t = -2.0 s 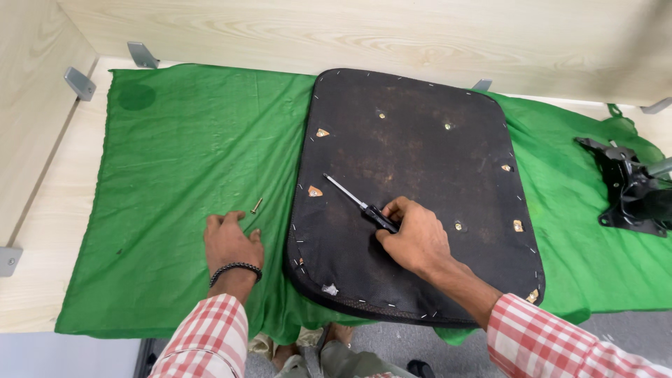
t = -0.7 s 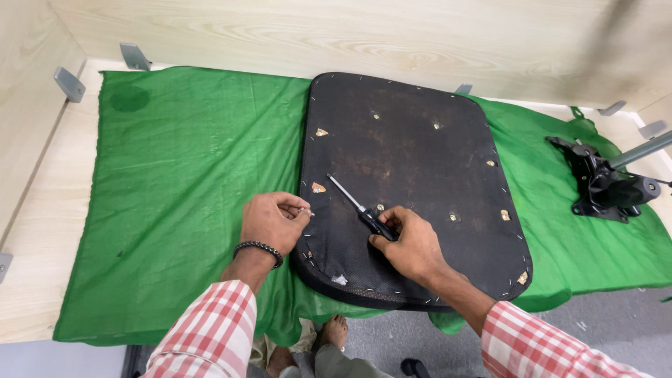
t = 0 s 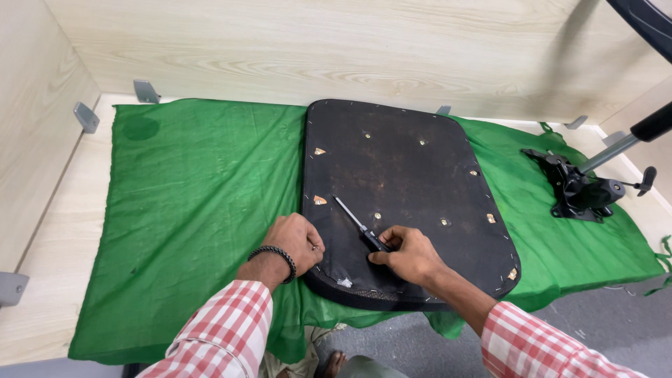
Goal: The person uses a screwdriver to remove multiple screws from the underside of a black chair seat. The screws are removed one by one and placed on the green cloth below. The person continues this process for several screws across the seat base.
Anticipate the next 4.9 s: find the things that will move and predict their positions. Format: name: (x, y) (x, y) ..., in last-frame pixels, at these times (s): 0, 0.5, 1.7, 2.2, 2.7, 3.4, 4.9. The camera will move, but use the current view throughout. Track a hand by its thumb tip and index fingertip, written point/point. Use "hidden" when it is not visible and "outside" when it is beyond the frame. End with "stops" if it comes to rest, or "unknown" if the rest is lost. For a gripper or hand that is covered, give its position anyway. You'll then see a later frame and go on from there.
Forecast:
black-handled screwdriver: (364, 231) (368, 233) (374, 241) (357, 240) (360, 240) (356, 235) (345, 226)
small metal screw: (315, 248) (317, 256) (318, 263) (315, 263) (317, 263) (317, 265) hidden
left hand: (316, 253)/(319, 251) (318, 264)/(319, 256) (320, 266)/(317, 257) (320, 267)/(319, 259) (318, 270)/(318, 261) (311, 267)/(323, 261) (319, 262)/(319, 255)
right hand: (374, 260)/(380, 252) (375, 261)/(381, 250) (370, 245)/(389, 218) (352, 251)/(363, 219) (357, 252)/(367, 218) (355, 247)/(364, 215) (324, 232)/(326, 198)

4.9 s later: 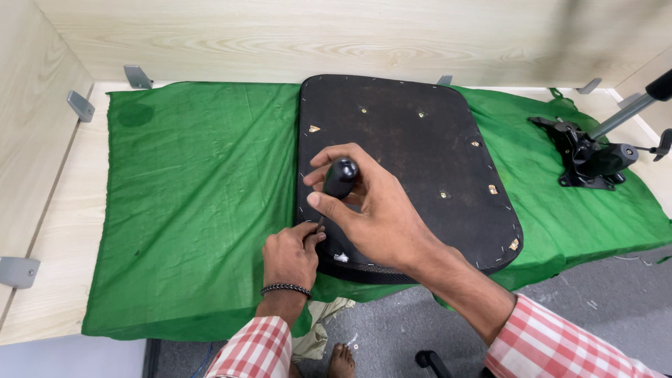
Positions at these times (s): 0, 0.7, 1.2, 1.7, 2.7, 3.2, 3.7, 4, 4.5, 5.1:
left hand: (318, 233)/(318, 226) (322, 231)/(323, 226) (327, 233)/(320, 226) (318, 228)/(324, 224) (330, 226)/(325, 222) (318, 228)/(330, 221) (321, 227)/(327, 224) (330, 229)/(324, 225) (320, 227)/(324, 219) (321, 226)/(327, 220)
right hand: (314, 197)/(316, 164) (323, 204)/(336, 182) (325, 205)/(331, 177) (330, 211)/(318, 175) (315, 192)/(334, 177) (325, 202)/(323, 166) (334, 197)/(325, 155) (322, 199)/(330, 183) (319, 202)/(314, 169) (320, 199)/(309, 167)

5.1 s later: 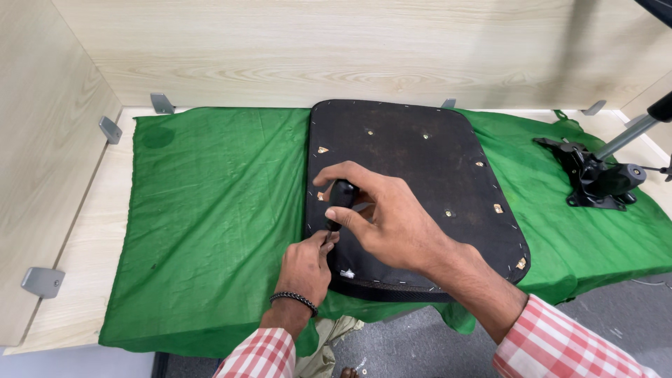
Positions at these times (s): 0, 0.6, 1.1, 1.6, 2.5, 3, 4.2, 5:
right hand: (329, 214)/(319, 183) (330, 218)/(321, 192) (332, 217)/(309, 181) (330, 213)/(318, 172) (328, 215)/(333, 176) (325, 216)/(331, 187) stops

